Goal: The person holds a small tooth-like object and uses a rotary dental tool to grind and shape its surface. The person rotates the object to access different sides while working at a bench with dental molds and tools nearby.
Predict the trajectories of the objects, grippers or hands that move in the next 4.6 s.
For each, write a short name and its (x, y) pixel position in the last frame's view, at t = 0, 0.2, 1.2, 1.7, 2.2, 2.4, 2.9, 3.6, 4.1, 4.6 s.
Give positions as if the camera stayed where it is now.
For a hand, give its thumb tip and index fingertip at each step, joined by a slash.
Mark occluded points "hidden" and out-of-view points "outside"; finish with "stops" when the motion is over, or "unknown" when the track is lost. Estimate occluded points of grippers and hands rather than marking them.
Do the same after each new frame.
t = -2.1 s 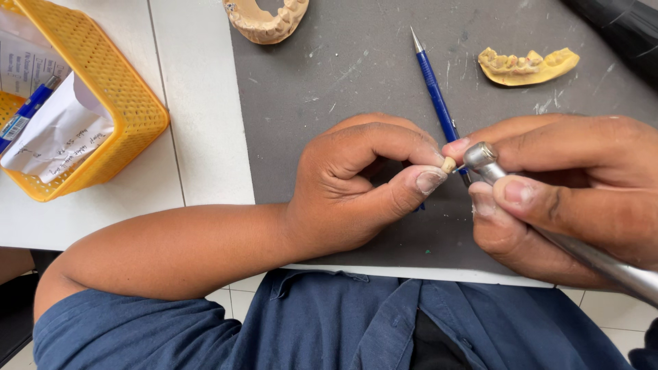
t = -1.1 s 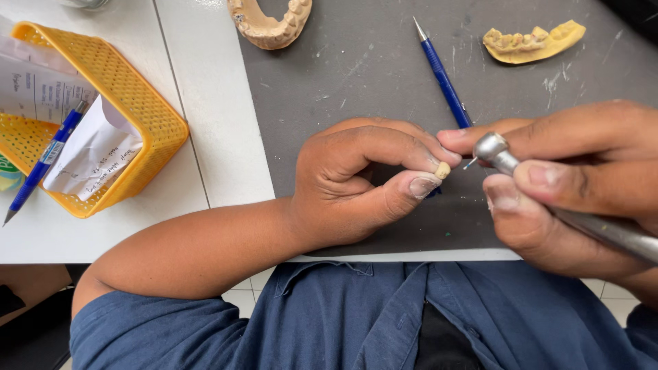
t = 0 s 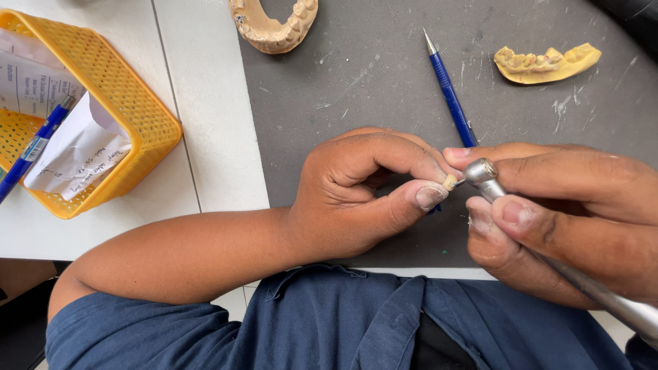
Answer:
right hand: (486, 236)/(486, 215) (482, 235)/(483, 212) (504, 222)/(491, 200) (478, 226)/(493, 218) (471, 225)/(479, 206) (472, 224)/(478, 210) (471, 226)/(476, 211) (469, 230)/(468, 210) (468, 229)/(473, 208) (465, 234)/(473, 206)

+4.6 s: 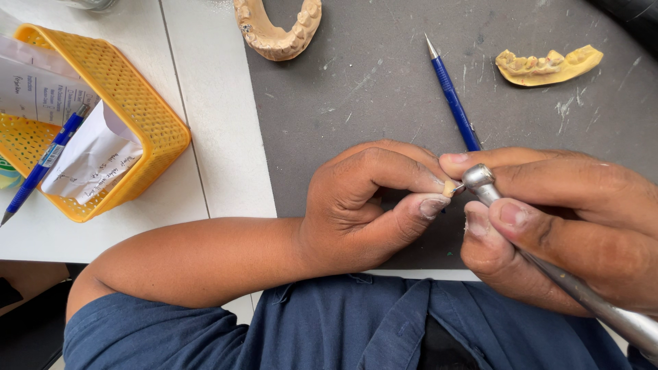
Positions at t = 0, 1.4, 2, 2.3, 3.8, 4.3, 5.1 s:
small cream tooth: (448, 188) (450, 190) (454, 221) (452, 219) (455, 226) stops
silver rotary dental handpiece: (565, 281) (564, 281) (586, 271) (578, 280) (575, 288) stops
left hand: (432, 206)/(432, 189) (430, 208)/(433, 191) (431, 215)/(435, 225) (434, 215)/(433, 224) (436, 223)/(435, 229) stops
right hand: (467, 238)/(474, 211) (469, 237)/(478, 205) (504, 231)/(516, 213) (493, 236)/(506, 229) (486, 247)/(496, 237) (482, 251)/(494, 234) (483, 248)/(492, 233)

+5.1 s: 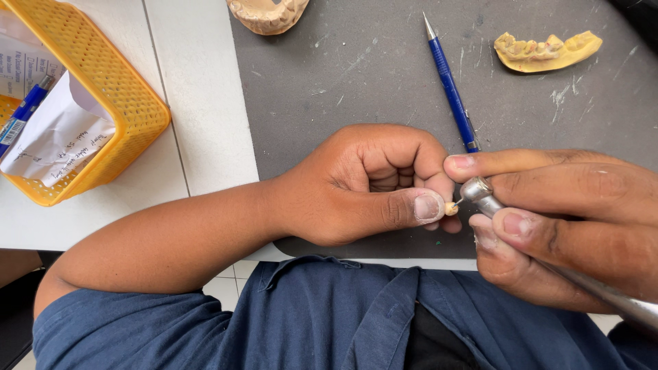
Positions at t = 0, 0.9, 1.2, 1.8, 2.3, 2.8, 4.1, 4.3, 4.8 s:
small cream tooth: (450, 209) (449, 208) (450, 207) (450, 209) (453, 191) (454, 188) (455, 184) stops
left hand: (433, 201)/(431, 212) (430, 201)/(431, 211) (431, 202)/(429, 211) (431, 202)/(429, 210) (426, 199)/(432, 196) (427, 195)/(432, 194) (430, 188)/(438, 189) stops
right hand: (476, 233)/(486, 217) (479, 233)/(493, 218) (480, 241)/(496, 218) (480, 238)/(486, 218) (489, 221)/(499, 181) (515, 219)/(485, 198) (478, 231)/(487, 202) stops

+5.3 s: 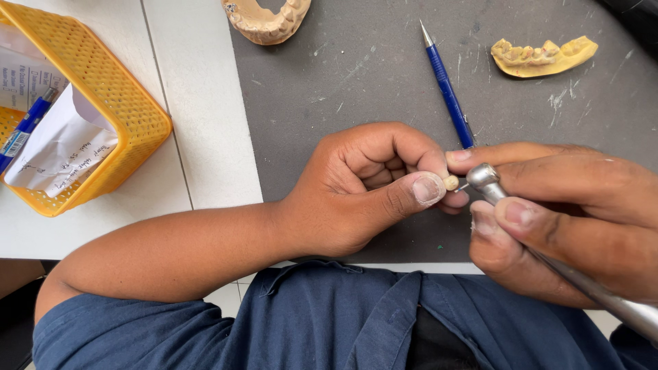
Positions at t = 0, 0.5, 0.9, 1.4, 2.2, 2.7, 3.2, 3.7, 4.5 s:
small cream tooth: (450, 183) (448, 175) (450, 175) (450, 204) stops
silver rotary dental handpiece: (569, 273) (563, 271) (563, 273) (569, 277) (562, 284) stops
left hand: (425, 184)/(432, 187) (424, 175)/(435, 184) (425, 174)/(437, 183) (431, 193)/(433, 210) stops
right hand: (479, 232)/(494, 210) (473, 230)/(479, 220) (476, 224)/(496, 236) (491, 229)/(495, 218) (485, 247)/(476, 233) (495, 247)/(483, 238) (486, 247)/(477, 224) (477, 253)/(478, 226) (474, 252)/(482, 230)

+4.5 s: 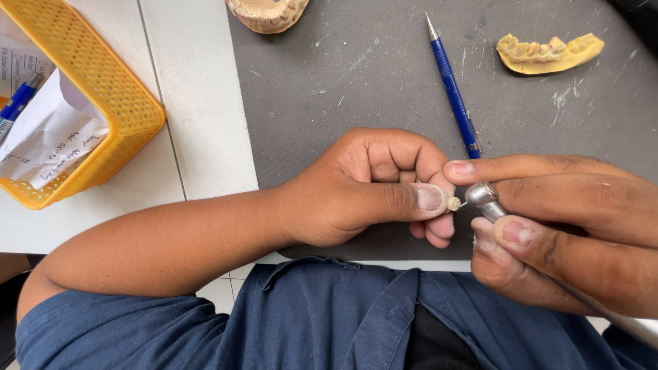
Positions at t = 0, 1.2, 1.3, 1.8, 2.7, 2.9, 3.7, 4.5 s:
small cream tooth: (453, 203) (454, 204) (454, 205) (455, 183) (453, 173) stops
right hand: (479, 253)/(489, 231) (479, 250)/(488, 231) (478, 246)/(486, 228) (507, 244)/(503, 223) (474, 226)/(477, 215) (477, 226)/(492, 214) (480, 224)/(492, 214) (471, 229)/(498, 212)

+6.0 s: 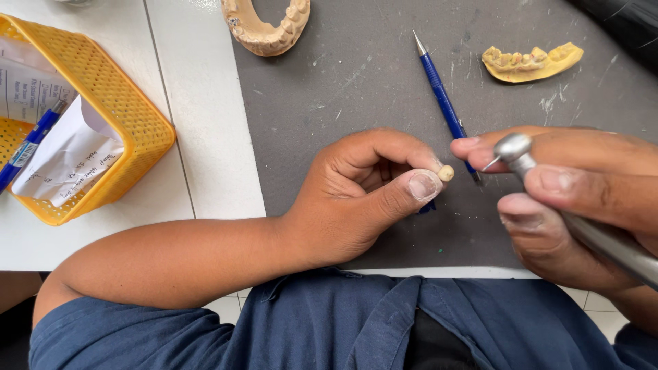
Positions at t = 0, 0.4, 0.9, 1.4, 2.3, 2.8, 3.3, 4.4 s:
small cream tooth: (445, 173) (446, 173) (449, 187) (446, 178) (445, 176) (439, 190) stops
silver rotary dental handpiece: (584, 230) (566, 236) (559, 243) (559, 242) (557, 231) (553, 237) (554, 260) (551, 260)
left hand: (421, 188)/(427, 186) (425, 187)/(431, 182) (435, 201)/(439, 190) (434, 197)/(434, 181) (438, 193)/(439, 170) (429, 208)/(432, 182) stops
right hand: (504, 207)/(504, 178) (471, 210)/(478, 183) (466, 219)/(474, 193) (479, 213)/(476, 195) (467, 215)/(465, 195) (485, 206)/(485, 176) (472, 214)/(470, 194) (469, 211)/(473, 193)

